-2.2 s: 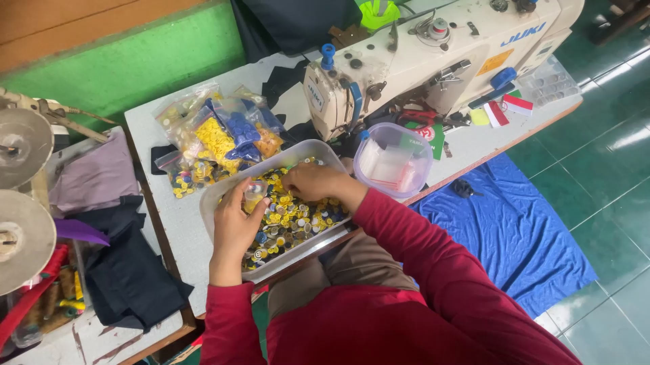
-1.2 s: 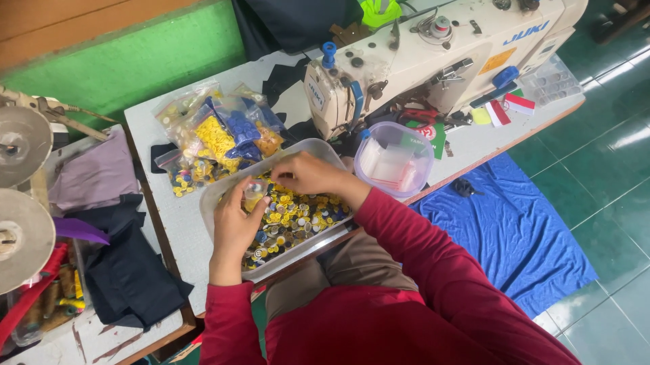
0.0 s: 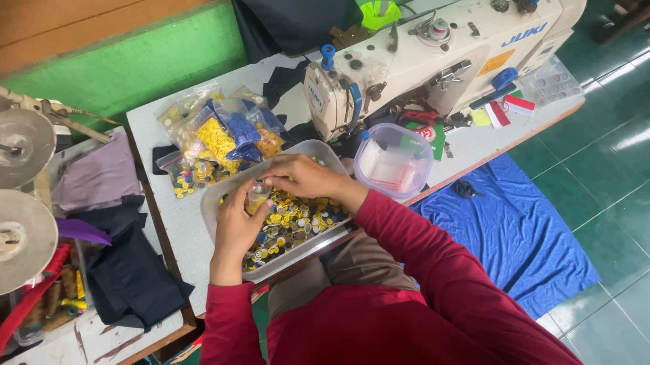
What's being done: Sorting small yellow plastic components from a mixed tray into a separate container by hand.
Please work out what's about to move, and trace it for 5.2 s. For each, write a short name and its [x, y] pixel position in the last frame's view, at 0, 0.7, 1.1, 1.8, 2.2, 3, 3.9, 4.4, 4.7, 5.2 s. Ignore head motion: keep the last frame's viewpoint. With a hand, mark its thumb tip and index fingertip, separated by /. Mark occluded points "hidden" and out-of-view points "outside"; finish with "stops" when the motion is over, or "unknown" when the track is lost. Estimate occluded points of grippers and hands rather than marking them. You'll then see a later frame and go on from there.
small clear plastic bag of yellow pieces: [257, 196] [254, 196] [254, 196] [255, 196] [257, 195] [241, 190] [243, 191] [244, 192] [247, 193] [259, 198]
left hand: [271, 200]/[251, 179] [267, 198]/[248, 178] [267, 198]/[248, 178] [267, 197]/[249, 177] [269, 199]/[252, 180] [253, 190]/[231, 172] [258, 193]/[236, 174] [259, 193]/[237, 174] [261, 195]/[240, 175] [273, 201]/[254, 180]
right hand: [264, 181]/[258, 180] [278, 188]/[274, 184] [282, 186]/[280, 184] [275, 192]/[274, 189] [262, 175]/[260, 170] [274, 210]/[263, 213] [275, 205]/[267, 208] [277, 193]/[270, 191] [276, 191]/[271, 187] [260, 185]/[252, 180]

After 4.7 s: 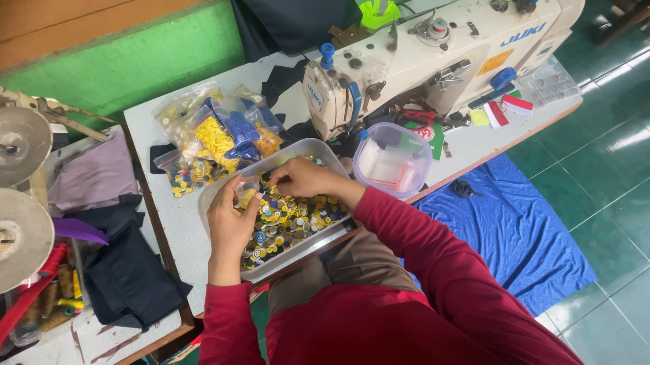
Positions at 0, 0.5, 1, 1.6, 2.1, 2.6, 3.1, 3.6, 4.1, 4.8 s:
left hand: [259, 195]/[238, 175] [272, 201]/[252, 179] [256, 193]/[234, 174] [258, 192]/[236, 173] [258, 192]/[235, 173] [258, 193]/[236, 173] [259, 193]/[236, 174] [258, 193]/[236, 174] [268, 198]/[250, 179] [255, 191]/[233, 172]
right hand: [274, 191]/[269, 187] [259, 184]/[250, 180] [267, 182]/[260, 179] [284, 207]/[284, 208] [285, 207]/[283, 214] [280, 208]/[277, 212] [286, 211]/[284, 214] [279, 205]/[276, 206] [259, 184]/[251, 181] [279, 222]/[279, 214]

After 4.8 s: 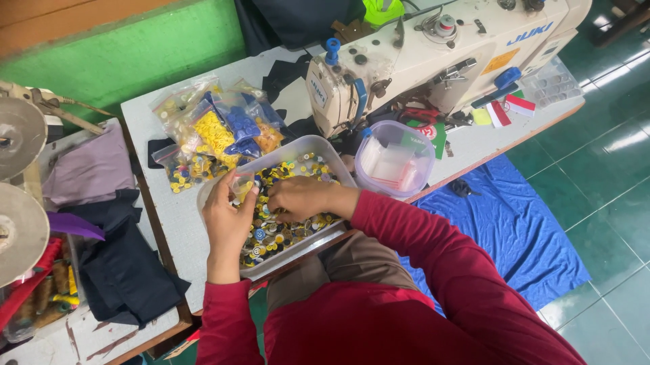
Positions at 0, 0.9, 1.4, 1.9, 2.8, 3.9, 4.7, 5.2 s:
left hand: [254, 189]/[232, 170] [259, 190]/[236, 171] [265, 195]/[247, 174] [260, 190]/[237, 169] stops
right hand: [278, 221]/[278, 213] [269, 189]/[269, 188] [264, 175]/[257, 171] [280, 217]/[277, 219] [290, 216]/[289, 215] [275, 187]/[274, 188] [266, 178]/[264, 174] [287, 213]/[283, 215]

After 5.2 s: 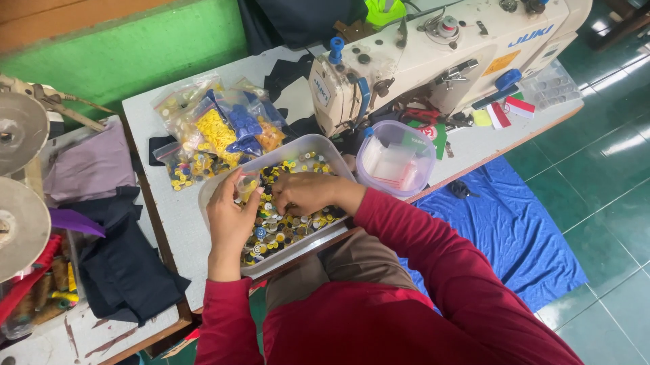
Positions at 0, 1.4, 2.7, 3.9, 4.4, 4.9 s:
right hand: [288, 212]/[284, 214] [290, 203]/[292, 203] [277, 192]/[276, 190] [272, 185]/[272, 185] [259, 184]/[254, 178] [279, 194]/[279, 191]

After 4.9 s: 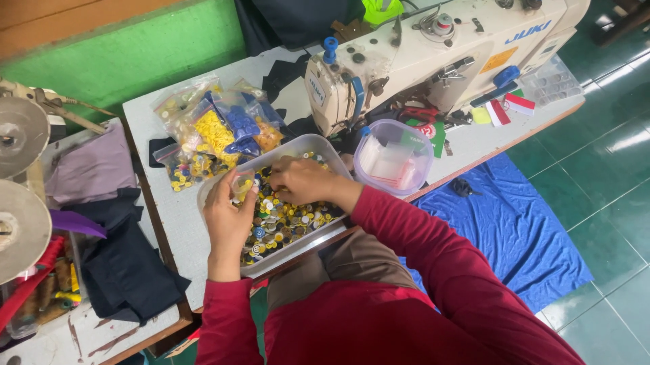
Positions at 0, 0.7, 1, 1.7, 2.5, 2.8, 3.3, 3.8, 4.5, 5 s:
left hand: [256, 187]/[235, 169] [257, 188]/[236, 168] [257, 189]/[236, 169] [257, 189]/[236, 169] [257, 189]/[236, 169] [258, 189]/[237, 169] [260, 190]/[241, 172] stops
right hand: [279, 194]/[278, 191] [278, 188]/[278, 188] [278, 186]/[276, 189] [281, 188]/[283, 186] [281, 193]/[277, 198] [281, 191]/[279, 191] [265, 170]/[264, 168] [265, 174]/[252, 177] [285, 182]/[284, 180] [286, 184]/[287, 187]

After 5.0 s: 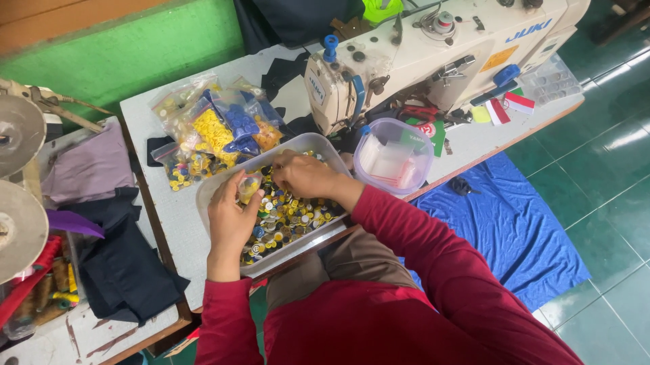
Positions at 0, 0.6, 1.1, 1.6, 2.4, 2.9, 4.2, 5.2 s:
right hand: [285, 184]/[286, 187] [284, 196]/[286, 192] [279, 192]/[285, 193] [287, 202]/[286, 203] [286, 191]/[289, 192] [283, 186]/[282, 187] [259, 182]/[260, 183] [282, 197]/[274, 201]

